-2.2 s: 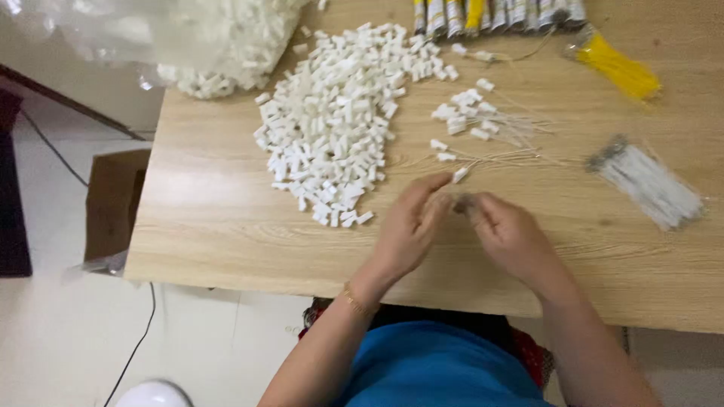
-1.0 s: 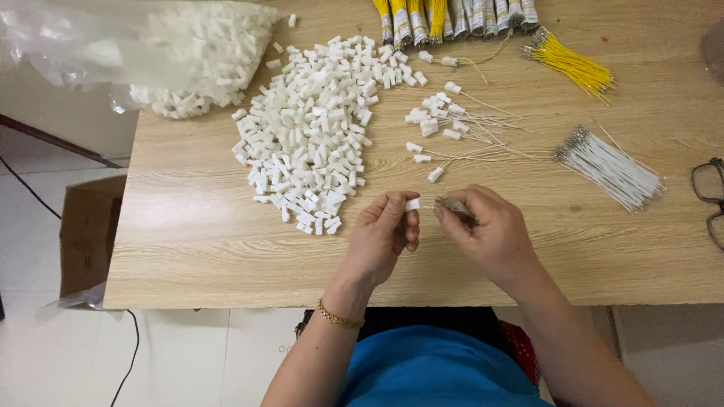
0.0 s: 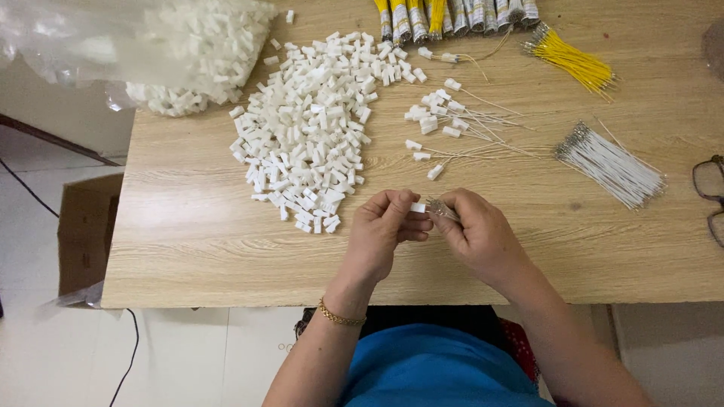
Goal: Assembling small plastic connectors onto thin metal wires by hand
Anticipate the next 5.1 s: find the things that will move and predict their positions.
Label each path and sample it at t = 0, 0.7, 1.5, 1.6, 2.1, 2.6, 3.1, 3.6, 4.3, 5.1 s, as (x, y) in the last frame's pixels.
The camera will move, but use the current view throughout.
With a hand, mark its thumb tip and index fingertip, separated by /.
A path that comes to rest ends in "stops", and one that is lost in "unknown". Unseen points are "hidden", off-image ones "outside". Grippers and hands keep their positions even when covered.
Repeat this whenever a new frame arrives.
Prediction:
bunch of white wires with metal tips: (445, 210) (562, 154) (439, 209) (436, 208) (438, 206) (448, 200) (446, 203) (459, 206) stops
small white plastic connector: (416, 208) (416, 197) (416, 186) stops
small white plastic connector: hidden hidden hidden hidden hidden hidden hidden (407, 196) (424, 201) (429, 207)
left hand: (407, 192)/(416, 200) (426, 175)/(423, 173) (350, 196)/(353, 193) (353, 194)/(356, 192) (379, 190)/(373, 179) (383, 183)/(391, 168) (420, 199)/(423, 196) (401, 187)/(408, 178) (417, 202)/(423, 191) (421, 204)/(423, 197)
right hand: (436, 213)/(439, 208) (545, 141)/(536, 144) (426, 212)/(430, 219) (427, 209)/(430, 222) (428, 210)/(431, 226) (439, 202)/(436, 217) (427, 204)/(433, 210) (439, 204)/(442, 206) (441, 205)/(443, 202) (442, 211)/(445, 207)

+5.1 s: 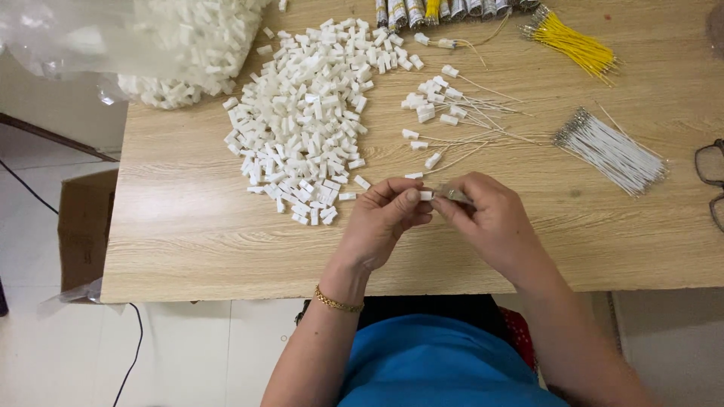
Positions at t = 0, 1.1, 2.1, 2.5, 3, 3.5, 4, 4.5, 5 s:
bunch of white wires with metal tips: (455, 196) (539, 151) (440, 187) (450, 187) (449, 187) (443, 189) (441, 193) (535, 148) (445, 179)
small white plastic connector: (425, 196) (428, 172) stops
small white plastic connector: (362, 182) hidden hidden hidden (407, 187) (411, 192) (419, 190) (425, 193) (425, 193)
left hand: (417, 193)/(420, 186) (385, 172)/(387, 156) (413, 189)/(418, 183) (413, 188)/(419, 183) (394, 177)/(411, 179) (397, 179)/(406, 185) (409, 178)/(413, 185) (396, 160)/(389, 148) (361, 174)/(361, 171)
right hand: (438, 199)/(441, 196) (531, 152)/(528, 152) (430, 185)/(430, 199) (428, 187)/(432, 196) (435, 194)/(438, 194) (427, 198)/(430, 195) (428, 195)/(432, 193) (522, 146)/(509, 142) (440, 186)/(437, 191)

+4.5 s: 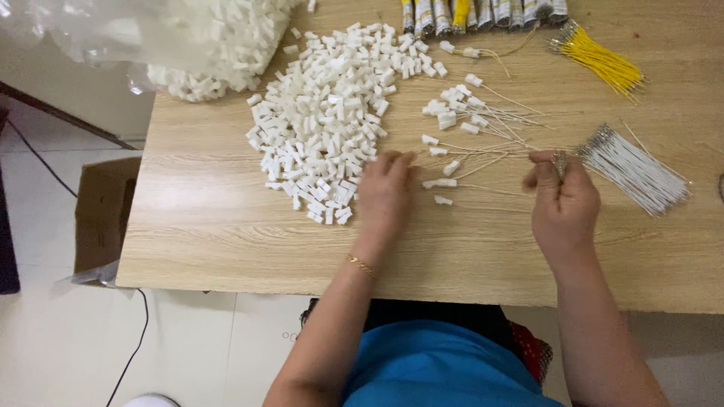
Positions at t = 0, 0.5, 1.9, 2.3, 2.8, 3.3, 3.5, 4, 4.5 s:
bunch of white wires with metal tips: (561, 165) (466, 189) (473, 190) (475, 193) (474, 195) (471, 200) (469, 200) (467, 201) (459, 188)
left hand: (417, 168)/(410, 155) (380, 179)/(380, 176) (435, 187)/(443, 189) (434, 183)/(442, 186) (422, 178)/(430, 177) (420, 177)/(428, 189) (430, 182)/(431, 195) (432, 182)/(428, 195) (439, 180)/(434, 189)
right hand: (548, 162)/(534, 157) (460, 197)/(457, 202) (456, 186)/(456, 193) (453, 192)/(458, 197) (457, 198)/(462, 197) (456, 203)/(465, 203) (455, 205)/(463, 201) (459, 204)/(460, 204) (454, 195)/(459, 191)

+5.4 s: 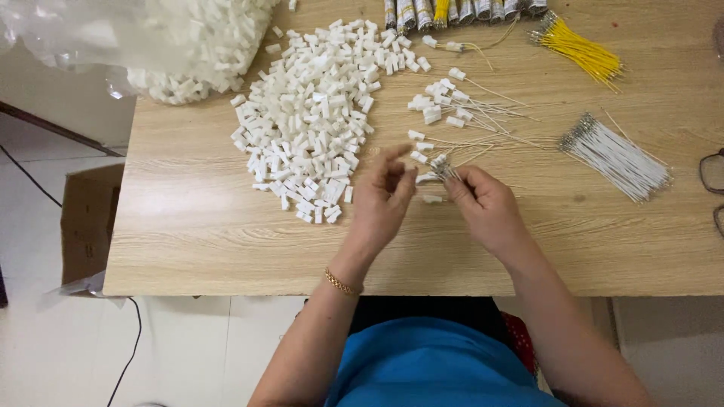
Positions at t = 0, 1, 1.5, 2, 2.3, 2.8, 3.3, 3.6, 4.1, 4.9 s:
bunch of white wires with metal tips: (447, 171) (461, 180) (454, 181) (453, 181) (451, 179) (451, 180) (436, 180) (439, 178) (441, 169) (499, 114)
small white plastic connector: hidden (415, 179) (419, 174) (424, 176) (418, 175) (423, 175) (417, 176) (420, 173) (420, 166) (421, 156)
left hand: (415, 178)/(410, 151) (406, 170)/(407, 168) (409, 174)/(407, 164) (417, 182)/(412, 172) (411, 181)/(409, 171) (416, 178)/(415, 169) (413, 179)/(409, 169) (411, 171)/(409, 167) (420, 164)/(416, 161) (379, 138)/(373, 136)
right hand: (449, 179)/(444, 184) (442, 184)/(450, 187) (442, 187)/(447, 186) (439, 188)/(451, 188) (439, 184)/(446, 181) (445, 185)/(449, 179) (433, 184)/(435, 179) (436, 182)/(438, 177) (438, 176)/(440, 171) (493, 122)/(489, 108)

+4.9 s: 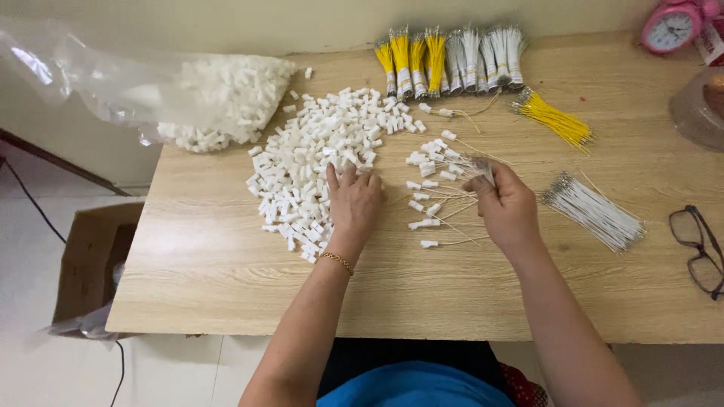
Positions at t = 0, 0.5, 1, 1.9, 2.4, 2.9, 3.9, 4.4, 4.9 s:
bunch of white wires with metal tips: (483, 172) (468, 183) (477, 199) (450, 213) (442, 213) (444, 206) (445, 211) (441, 210) (506, 194)
small white plastic connector: hidden hidden (420, 192) (415, 198) (420, 200) (422, 201) (424, 203) (428, 206) (418, 195)
left hand: (379, 188)/(374, 187) (395, 183)/(396, 179) (415, 194)/(418, 177) (405, 193)/(403, 186) (411, 194)/(411, 184) (411, 193)/(412, 186) (417, 196)/(416, 188) (419, 198)/(414, 194) (411, 197)/(401, 178)
right hand: (478, 178)/(475, 166) (449, 187)/(451, 189) (447, 204)/(450, 199) (441, 215)/(443, 205) (435, 212)/(432, 204) (436, 208)/(439, 206) (439, 214)/(440, 211) (433, 211)/(438, 207) (504, 182)/(495, 174)

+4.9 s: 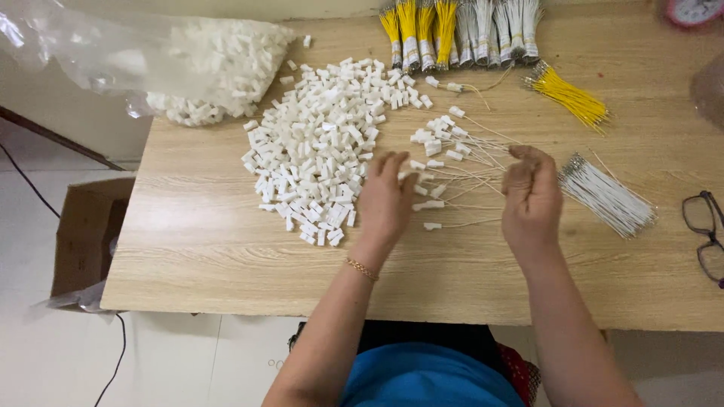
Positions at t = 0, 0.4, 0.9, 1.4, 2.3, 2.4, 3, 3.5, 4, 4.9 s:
bunch of white wires with metal tips: (520, 176) (464, 187) (450, 189) (458, 176) (459, 181) (460, 181) (457, 179) (459, 176) (511, 162) (470, 182)
small white plastic connector: hidden (395, 173) (400, 175) (406, 174) (419, 172) (420, 172) (426, 173) stops
left hand: (417, 178)/(407, 156) (375, 181)/(367, 172) (391, 182)/(392, 185) (438, 176)/(440, 166) (409, 168)/(413, 161) (409, 166)/(412, 162) (415, 167)/(415, 164) (423, 168)/(420, 169) (437, 168)/(428, 167) (408, 170)/(407, 156)
right hand: (520, 163)/(510, 154) (453, 182)/(450, 184) (441, 193)/(439, 196) (445, 176)/(445, 180) (439, 185)/(440, 184) (445, 183)/(446, 185) (441, 176)/(445, 184) (448, 177)/(450, 186) (502, 151)/(491, 165) (444, 183)/(448, 184)

